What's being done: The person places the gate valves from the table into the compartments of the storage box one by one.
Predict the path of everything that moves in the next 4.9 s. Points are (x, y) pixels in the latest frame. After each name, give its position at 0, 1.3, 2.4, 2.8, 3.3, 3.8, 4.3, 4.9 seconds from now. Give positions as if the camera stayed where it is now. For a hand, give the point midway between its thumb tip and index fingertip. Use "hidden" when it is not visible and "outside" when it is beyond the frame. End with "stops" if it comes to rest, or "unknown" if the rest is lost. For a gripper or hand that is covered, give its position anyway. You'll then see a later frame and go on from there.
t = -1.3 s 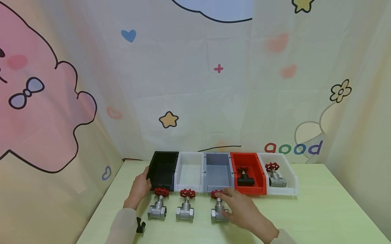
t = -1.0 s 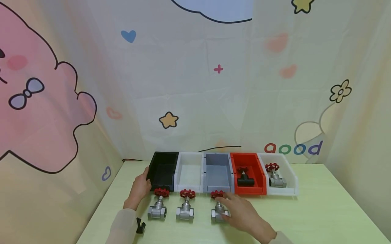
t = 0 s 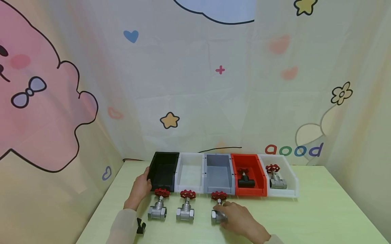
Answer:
silver gate valve with red handwheel: (219, 208) (219, 208) (218, 207) (217, 205) (218, 199) (219, 192) (221, 183) (222, 176)
right hand: (218, 211) (215, 211) (214, 211) (214, 208) (215, 204) (216, 196) (218, 188) (218, 181)

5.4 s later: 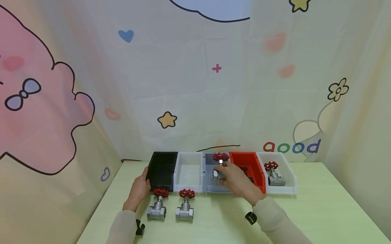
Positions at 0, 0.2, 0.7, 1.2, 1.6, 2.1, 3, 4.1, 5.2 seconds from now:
silver gate valve with red handwheel: (221, 168) (220, 168) (217, 168) (216, 170) (215, 171) (215, 172) stops

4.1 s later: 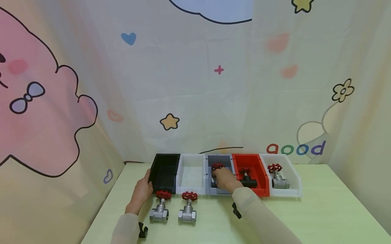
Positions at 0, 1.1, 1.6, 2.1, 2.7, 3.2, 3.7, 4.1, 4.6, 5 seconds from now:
right hand: (215, 176) (218, 170) (225, 166) (236, 163) (253, 162) (270, 164) (286, 168) (292, 171) stops

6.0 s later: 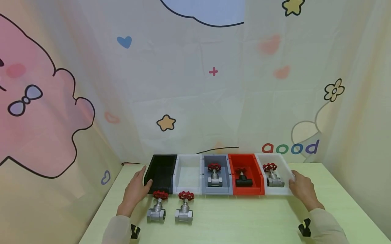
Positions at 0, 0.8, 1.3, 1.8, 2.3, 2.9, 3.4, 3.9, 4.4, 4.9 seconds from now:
left hand: (154, 169) (168, 170) (179, 178) (190, 191) (195, 201) (193, 207) stops

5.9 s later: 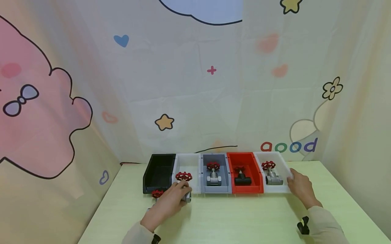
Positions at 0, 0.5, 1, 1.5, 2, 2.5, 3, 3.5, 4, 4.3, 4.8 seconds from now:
silver gate valve with red handwheel: (183, 188) (185, 178) (185, 171) (186, 167) (188, 168) (188, 170) (188, 170) stops
left hand: (192, 191) (193, 182) (194, 176) (195, 171) (197, 171) (196, 172) (197, 172) (196, 173) stops

